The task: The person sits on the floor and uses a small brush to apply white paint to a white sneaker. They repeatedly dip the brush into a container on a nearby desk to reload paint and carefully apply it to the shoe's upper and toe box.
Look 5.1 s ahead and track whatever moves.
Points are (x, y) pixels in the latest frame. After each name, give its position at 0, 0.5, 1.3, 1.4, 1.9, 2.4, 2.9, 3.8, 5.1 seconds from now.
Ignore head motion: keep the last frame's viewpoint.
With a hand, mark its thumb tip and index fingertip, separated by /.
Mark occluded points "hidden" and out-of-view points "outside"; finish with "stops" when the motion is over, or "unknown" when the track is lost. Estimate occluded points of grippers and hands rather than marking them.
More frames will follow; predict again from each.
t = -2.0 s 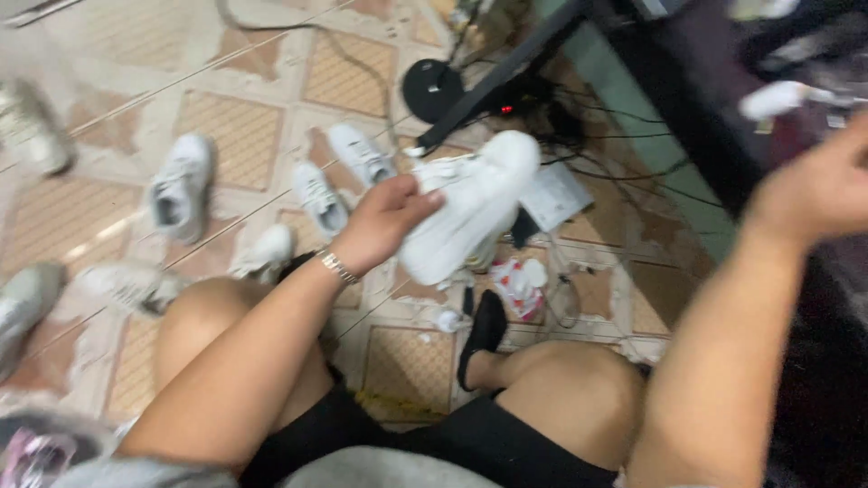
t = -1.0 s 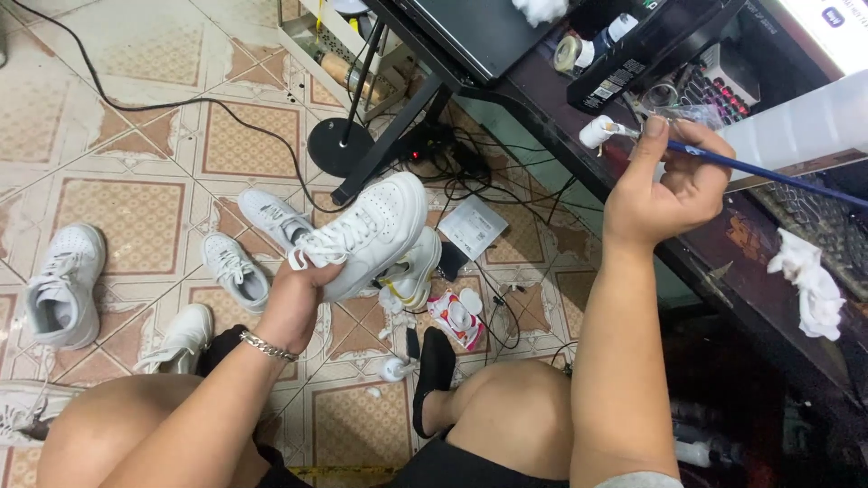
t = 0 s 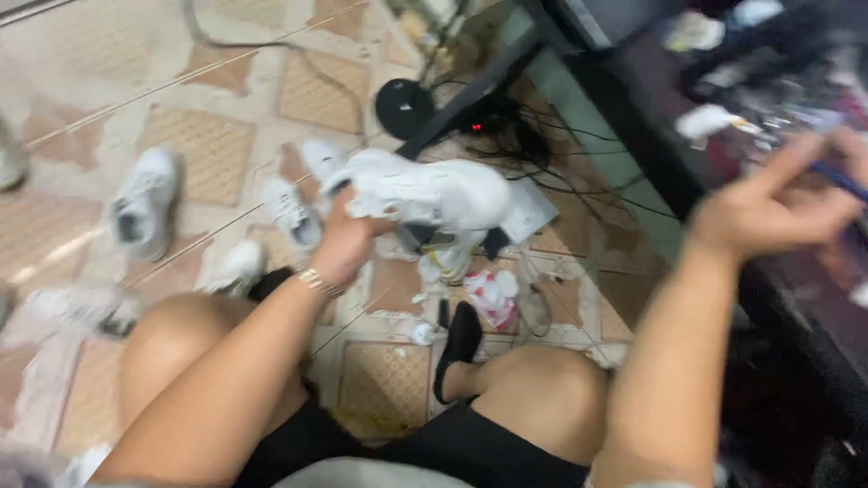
white low-top sneaker: (420, 192) (408, 229) (414, 242) (419, 242) (427, 216) (412, 237) (419, 251) (419, 266) (445, 294)
blue-handled paintbrush: (830, 174) outside outside outside (729, 343) (582, 276) (562, 301) (542, 307) (570, 323)
left hand: (396, 216)/(394, 184) (369, 239)/(386, 238) (408, 221)/(394, 234) (416, 226)/(403, 231) (423, 214)/(393, 230) (417, 207)/(381, 226) (417, 226)/(378, 230) (425, 234)/(395, 235) (411, 247)/(418, 290)
right hand: (817, 149)/(822, 148) outside outside outside (719, 318)/(736, 321) (539, 266)/(555, 255) (523, 295)/(544, 283) (493, 298)/(512, 294) (515, 299)/(534, 309)

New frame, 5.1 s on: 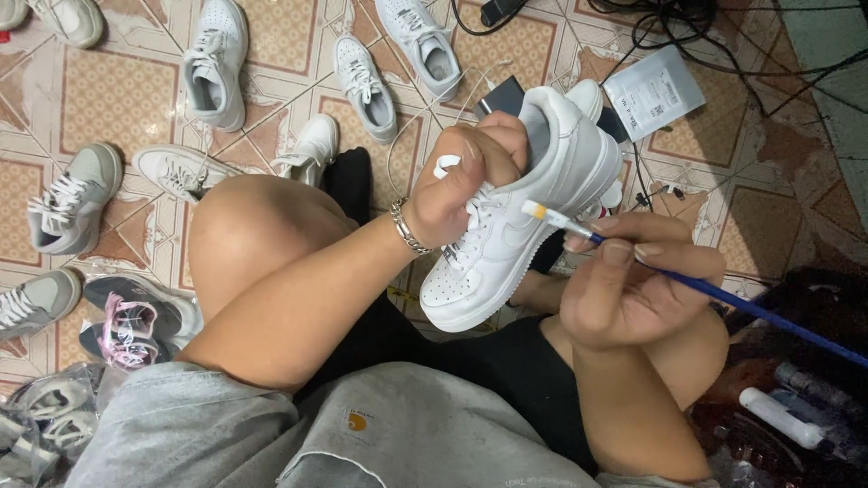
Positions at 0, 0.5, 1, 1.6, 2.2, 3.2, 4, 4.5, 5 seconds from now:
white low-top sneaker: (521, 220) (522, 219) (520, 218) (518, 219) (491, 219) (482, 194) (523, 219) stops
blue-handled paintbrush: (705, 289) (706, 275) (707, 283) (721, 271) (830, 311) outside outside (763, 249) (748, 254)
left hand: (479, 150)/(487, 205) (490, 155)/(483, 205) (490, 155)/(481, 206) (493, 158)/(476, 209) (470, 154)/(490, 148) (452, 106)/(475, 141) (484, 128)/(524, 143) (517, 139)/(512, 199) (532, 149)/(500, 193)
right hand: (624, 239)/(649, 256) (628, 225)/(652, 243) (620, 240)/(650, 254) (643, 219)/(667, 241) (704, 224)/(724, 252) outside unknown

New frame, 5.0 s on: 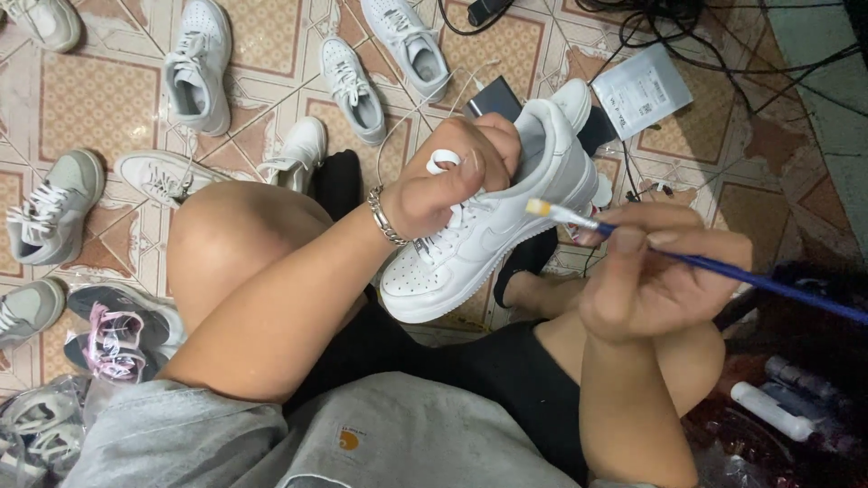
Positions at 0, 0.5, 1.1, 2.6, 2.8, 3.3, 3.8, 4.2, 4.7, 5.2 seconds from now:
blue-handled paintbrush: (708, 264) (718, 259) (629, 304) (604, 339) (613, 340) (636, 338) (634, 328) (717, 301) (738, 292) (739, 278)
left hand: (488, 159)/(466, 201) (487, 163)/(461, 202) (463, 135)/(471, 202) (469, 126)/(482, 195) (465, 120)/(480, 191) (456, 113)/(477, 190) (455, 118)/(473, 194) (464, 146)/(477, 197) (472, 167)/(470, 207) (487, 201)/(464, 219)
right hand: (637, 220)/(671, 239) (640, 211)/(671, 232) (565, 250)/(585, 277) (537, 253)/(549, 280) (544, 255)/(558, 281) (553, 245)/(562, 274) (552, 256)/(570, 285) (601, 225)/(617, 251) (617, 212)/(632, 237) (622, 204)/(634, 231)

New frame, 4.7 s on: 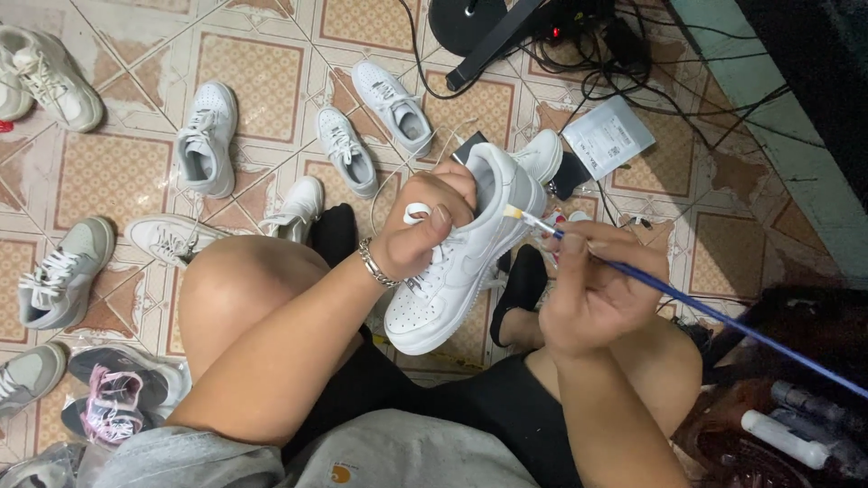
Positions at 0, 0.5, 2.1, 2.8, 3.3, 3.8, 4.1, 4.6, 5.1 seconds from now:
white low-top sneaker: (467, 255) (462, 263) (470, 249) (472, 248) (463, 245) (469, 225) (469, 232) (465, 238) (461, 246)
blue-handled paintbrush: (678, 296) (679, 285) (629, 322) (643, 316) (670, 298) (653, 302) (634, 313) (603, 285) (616, 271)
left hand: (446, 207)/(451, 242) (460, 234)/(446, 253) (442, 193)/(456, 228) (433, 183)/(467, 225) (381, 152)/(447, 212) (391, 164)/(385, 183) (364, 157)/(384, 171) unknown
right hand: (571, 237)/(587, 257) (576, 230)/(589, 252) (547, 263)/(572, 277) (549, 269)/(581, 286) (606, 252)/(629, 272) (616, 270)/(634, 285) (592, 292)/(614, 293) (499, 300)/(509, 314) (513, 278)/(520, 293)

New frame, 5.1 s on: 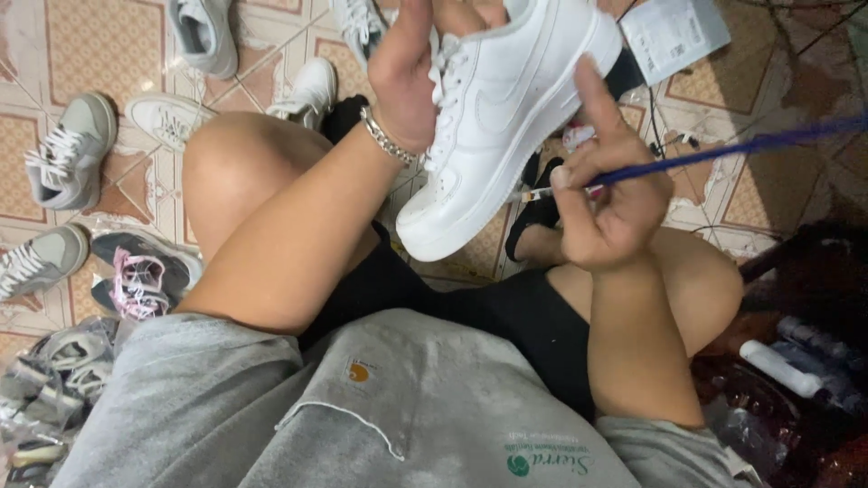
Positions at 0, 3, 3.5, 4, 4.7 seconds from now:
white low-top sneaker: (505, 119) (508, 67) (519, 44) (529, 63) (526, 60)
blue-handled paintbrush: (698, 157) (790, 141) (812, 159) (766, 172) (719, 216)
left hand: outside/(463, 94) (512, 15)/outside (494, 21)/(447, 11) (511, 42)/(478, 44) (508, 41)/(491, 36)
right hand: (562, 164)/(569, 181) (792, 117)/(798, 127) (768, 101)/(781, 120) (664, 100)/(685, 114) (634, 109)/(651, 127)

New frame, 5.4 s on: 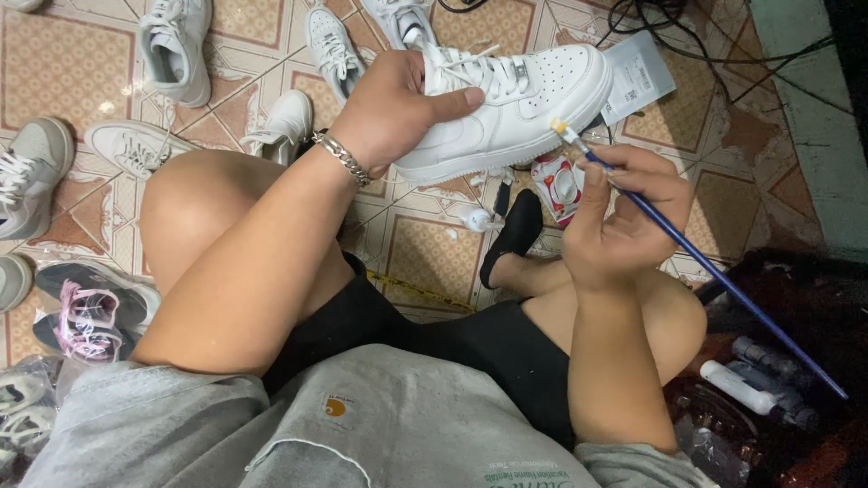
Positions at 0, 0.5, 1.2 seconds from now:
blue-handled paintbrush: (697, 258) (678, 257) (682, 264)
right hand: (600, 168)/(622, 178) (580, 167)/(596, 181) (583, 168)/(599, 183)

